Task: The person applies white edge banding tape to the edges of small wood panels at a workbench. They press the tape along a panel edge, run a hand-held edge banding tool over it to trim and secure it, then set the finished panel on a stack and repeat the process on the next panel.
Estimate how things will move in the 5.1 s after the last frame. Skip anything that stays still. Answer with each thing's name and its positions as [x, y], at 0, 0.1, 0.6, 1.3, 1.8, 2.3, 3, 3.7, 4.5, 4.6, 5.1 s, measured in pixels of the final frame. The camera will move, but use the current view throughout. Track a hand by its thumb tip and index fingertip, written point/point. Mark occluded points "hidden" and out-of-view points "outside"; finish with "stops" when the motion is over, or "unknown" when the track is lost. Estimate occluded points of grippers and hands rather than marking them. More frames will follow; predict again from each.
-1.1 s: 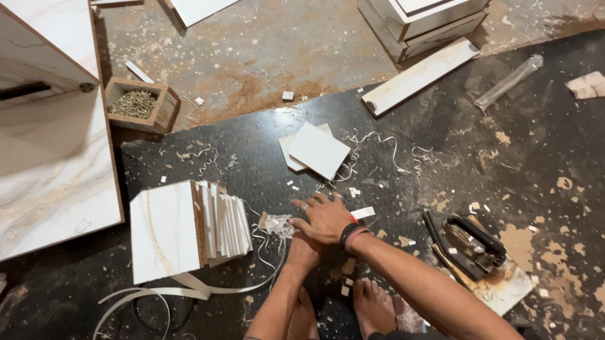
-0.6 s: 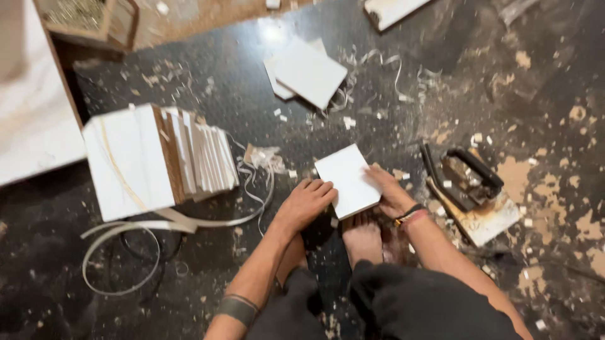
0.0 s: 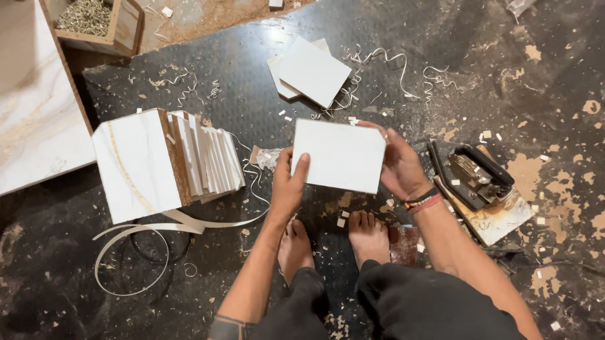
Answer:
white wood panel with clipped corner: [338, 156] [336, 153] [316, 136] [129, 165] stops
white edge banding tape strip: [180, 227] [180, 227] [180, 227] [180, 227] [180, 227] [180, 227] [171, 222] [140, 240] [46, 235] [53, 322] [172, 236]
left hand: [307, 155]/[305, 149] [303, 158]/[302, 153] [274, 158]/[277, 163] [129, 195]/[149, 190] [133, 193]/[153, 188] [154, 190]/[176, 185] [260, 208]/[259, 196] [217, 215]/[208, 203] [13, 299]/outside [199, 244]/[163, 191] [312, 187]/[307, 180]
right hand: [384, 132]/[359, 127] [384, 133]/[359, 124] [364, 78]/[330, 80] [310, 158]/[301, 136] [309, 159]/[297, 136] [306, 163]/[295, 140] [335, 150]/[327, 131] [278, 164]/[279, 155] [252, 157]/[252, 150] [244, 186]/[244, 179] [349, 109]/[357, 102]

